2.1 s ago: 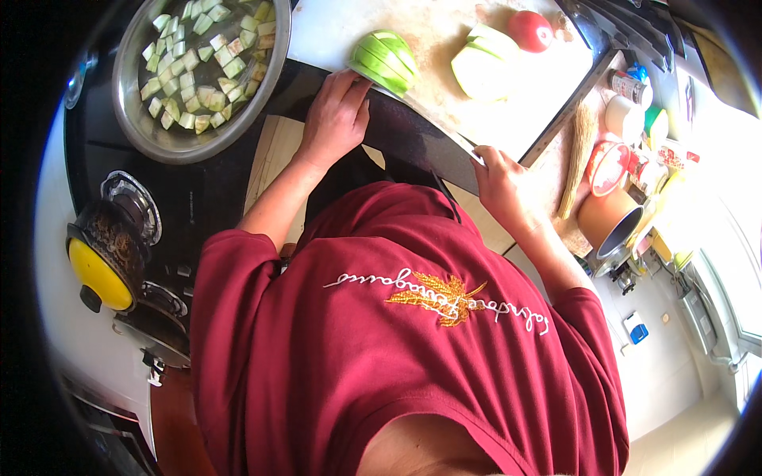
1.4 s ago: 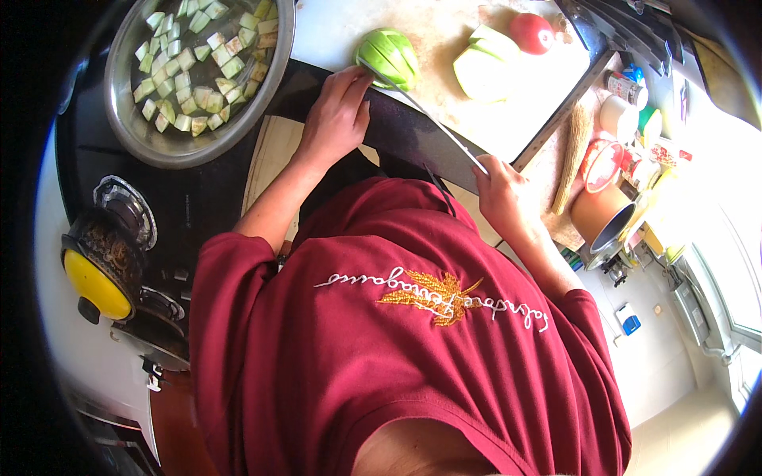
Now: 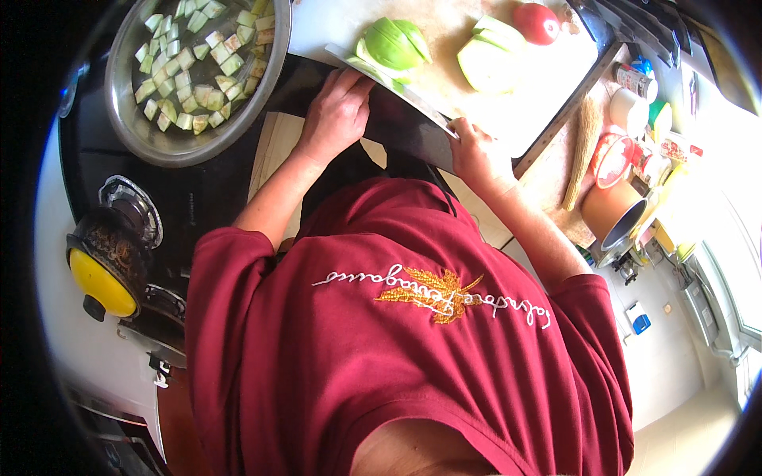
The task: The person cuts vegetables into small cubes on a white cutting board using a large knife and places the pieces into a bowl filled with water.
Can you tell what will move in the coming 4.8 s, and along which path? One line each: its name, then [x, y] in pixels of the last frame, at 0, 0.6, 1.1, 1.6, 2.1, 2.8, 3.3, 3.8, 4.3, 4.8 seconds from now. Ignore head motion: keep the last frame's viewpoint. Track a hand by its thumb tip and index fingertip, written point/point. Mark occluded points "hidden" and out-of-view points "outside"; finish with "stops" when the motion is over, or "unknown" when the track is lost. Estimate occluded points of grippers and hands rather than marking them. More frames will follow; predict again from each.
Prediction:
large cleaver with wooden handle: [399, 93] [466, 91] [466, 102] [486, 75] outside outside outside outside [541, 54] [544, 82]
narrow eggplant wedge: hidden hidden [387, 55] outside outside outside outside outside outside [365, 60]
thin green eggplant sliver: hidden [412, 38] [426, 22] stops
left hand: [360, 92]/[373, 76] [371, 58]/[383, 32] [373, 62]/[374, 44] outside outside outside outside outside outside [355, 57]/[354, 56]
right hand: [451, 136]/[455, 129] [484, 156]/[487, 147] [480, 167]/[483, 158] [489, 147]/[490, 144] [502, 45]/[505, 51] [445, 7]/[456, 13] outside outside [529, 101]/[526, 126] [530, 122]/[517, 148]

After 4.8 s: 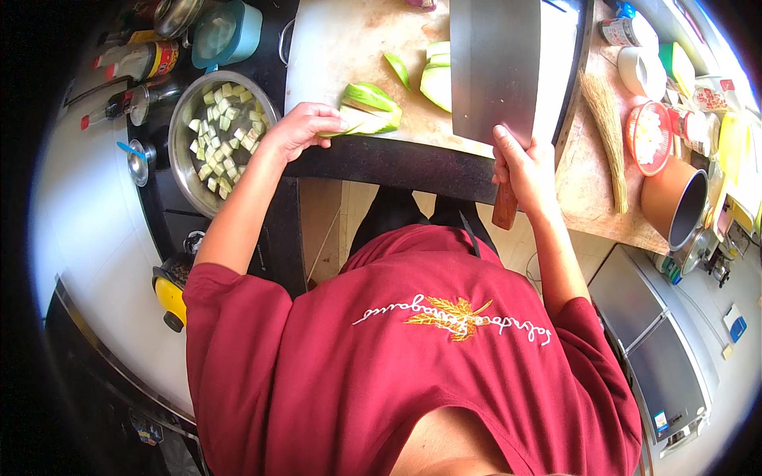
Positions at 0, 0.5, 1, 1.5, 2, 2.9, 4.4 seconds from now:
large cleaver with wooden handle: [495, 81] [485, 97] [483, 98] [490, 105] [477, 110] [429, 128] [404, 109]
bunch of cut green eggplant strips: [370, 108] [369, 109] [372, 112] [372, 112] [371, 111] [348, 94] [360, 99]
thin green eggplant sliver: [398, 69] [398, 69] [398, 69] [378, 91] hidden hidden hidden
left hand: [343, 123]/[346, 122] [352, 97]/[340, 107] [373, 75]/[381, 56] [359, 83]/[369, 73] [353, 136]/[366, 89] [357, 115]/[329, 68] [375, 120]/[338, 83]
right hand: [497, 128]/[498, 158] [486, 150]/[489, 175] [486, 150]/[487, 172] [489, 155]/[491, 175] [481, 162]/[481, 175] [454, 186]/[459, 179] [447, 167]/[453, 156]

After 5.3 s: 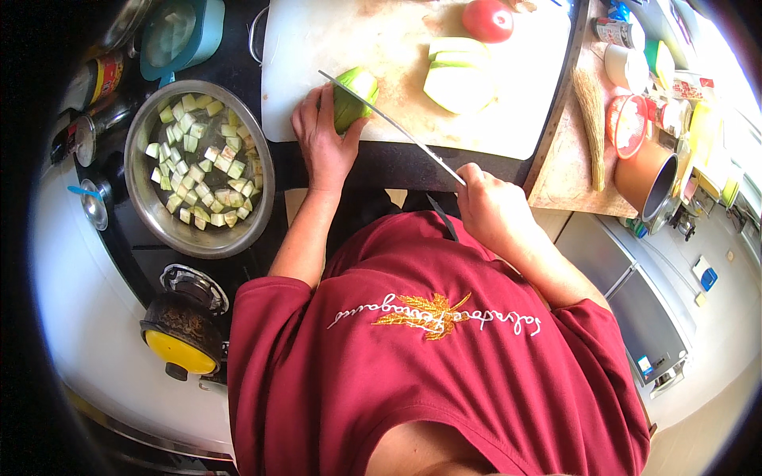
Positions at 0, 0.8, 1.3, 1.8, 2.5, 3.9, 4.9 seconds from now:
large cleaver with wooden handle: [399, 129] [390, 87] [399, 135] [362, 107] [369, 125] [353, 103] [432, 111]
left hand: [362, 118]/[332, 88] [360, 121]/[315, 84] [346, 123]/[326, 103] [348, 122]/[330, 103] [338, 127]/[324, 115] [332, 129]/[321, 117] [341, 56]/[346, 48]
right hand: [462, 188]/[467, 180] [437, 144]/[446, 140] [454, 192]/[460, 184] [410, 153]/[421, 150] [428, 179]/[438, 175] [421, 159]/[423, 150] [448, 169]/[447, 177]

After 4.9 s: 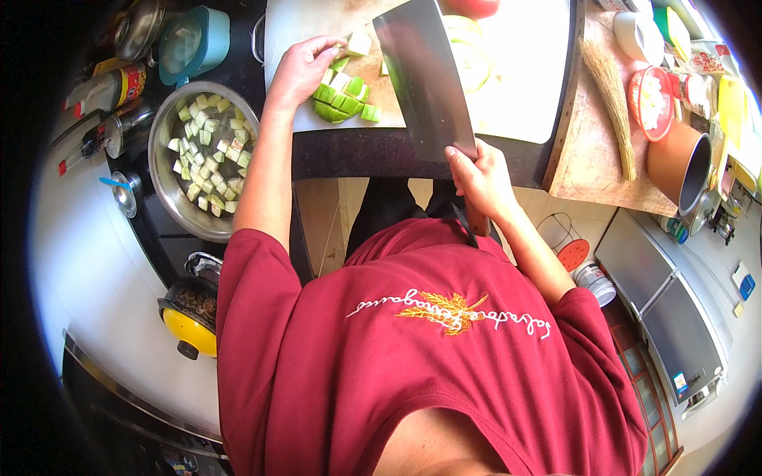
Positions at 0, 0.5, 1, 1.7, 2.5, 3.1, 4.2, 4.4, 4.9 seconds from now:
large cleaver with wooden handle: [429, 93] [399, 101] [452, 102] [403, 101] [247, 142] [231, 129] [561, 97] [547, 99] [527, 101]
bunch of cut green eggplant strips: [343, 96] [347, 96] [351, 96] [358, 91] [237, 133] [212, 157] hidden hidden hidden
stack of broad green eggplant slices: [467, 55] [467, 55] [467, 55] [467, 55] [467, 55] [467, 55] [448, 71] [440, 106] [443, 119]
left hand: [339, 51]/[344, 44] [306, 68]/[353, 56] [336, 54]/[332, 38] [366, 87]/[338, 59] [195, 143]/[184, 136] [185, 183]/[176, 180] [439, 83]/[445, 38] [427, 116]/[439, 80] [439, 149]/[466, 94]
right hand: [450, 151]/[452, 161] [437, 145]/[445, 158] [472, 162]/[476, 160] [417, 156]/[421, 167] [294, 182]/[313, 177] [296, 188]/[314, 171] [577, 174]/[584, 178] [571, 171]/[577, 171] [561, 163]/[562, 157]

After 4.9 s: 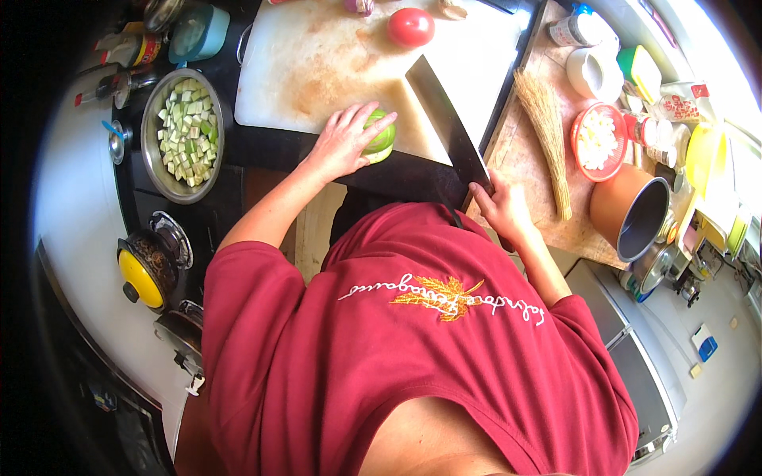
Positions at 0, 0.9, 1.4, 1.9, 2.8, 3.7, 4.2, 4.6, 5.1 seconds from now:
large cleaver with wooden handle: [450, 125] [444, 129] [446, 128] [447, 128] [450, 114] [445, 116] [444, 118] [448, 112] [408, 105]
stack of broad green eggplant slices: [374, 134] [370, 104] [381, 100] [379, 96] [377, 96] [385, 97] stops
rounded green eggplant end slice: hidden hidden hidden [380, 91] [283, 76] stops
left hand: [366, 161]/[393, 114] [374, 130]/[388, 89] [376, 126]/[399, 88] [391, 108]/[365, 58] [345, 109]/[343, 75] [352, 101]/[361, 75] [354, 100]/[357, 82] [355, 102]/[351, 83] [370, 112]/[371, 100]
right hand: [474, 187]/[479, 182] [471, 190]/[476, 175] [468, 188]/[475, 176] [469, 186]/[474, 176] [483, 171]/[485, 160] [475, 175]/[476, 161] [472, 178]/[476, 162] [485, 172]/[486, 155] [473, 153]/[471, 141]

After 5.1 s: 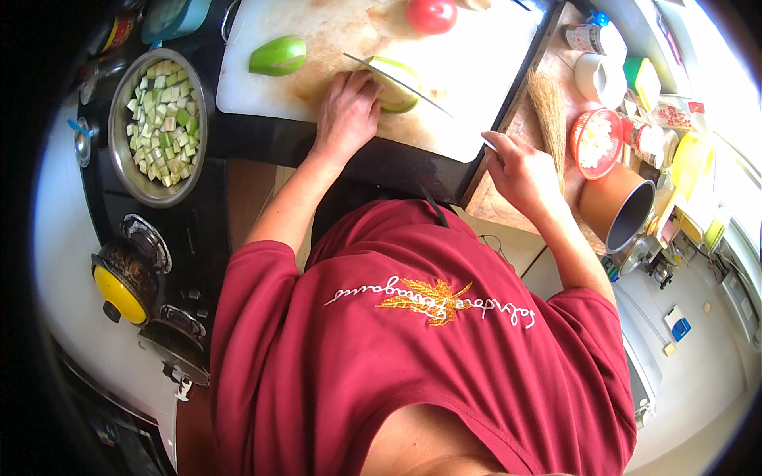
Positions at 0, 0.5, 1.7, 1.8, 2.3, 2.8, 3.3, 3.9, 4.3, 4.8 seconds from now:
large cleaver with wooden handle: [423, 98] [411, 94] [405, 100] [411, 106] [404, 101] [394, 94] [402, 109] [411, 121] [395, 112] [408, 96]
left hand: [376, 101]/[379, 88] [375, 103]/[379, 89] [375, 101]/[373, 94] [374, 99]/[371, 95] [373, 103]/[374, 96] [375, 102]/[376, 95] [374, 124]/[378, 113] [372, 117]/[381, 108] [369, 124]/[384, 110] [368, 127]/[381, 109]
right hand: [489, 153]/[487, 140] [480, 146]/[481, 140] [474, 155]/[473, 144] [475, 161]/[475, 149] [475, 155]/[475, 150] [455, 138]/[453, 129] [467, 159]/[465, 147] [476, 175]/[476, 166] [448, 153]/[450, 144] [463, 161]/[461, 149]

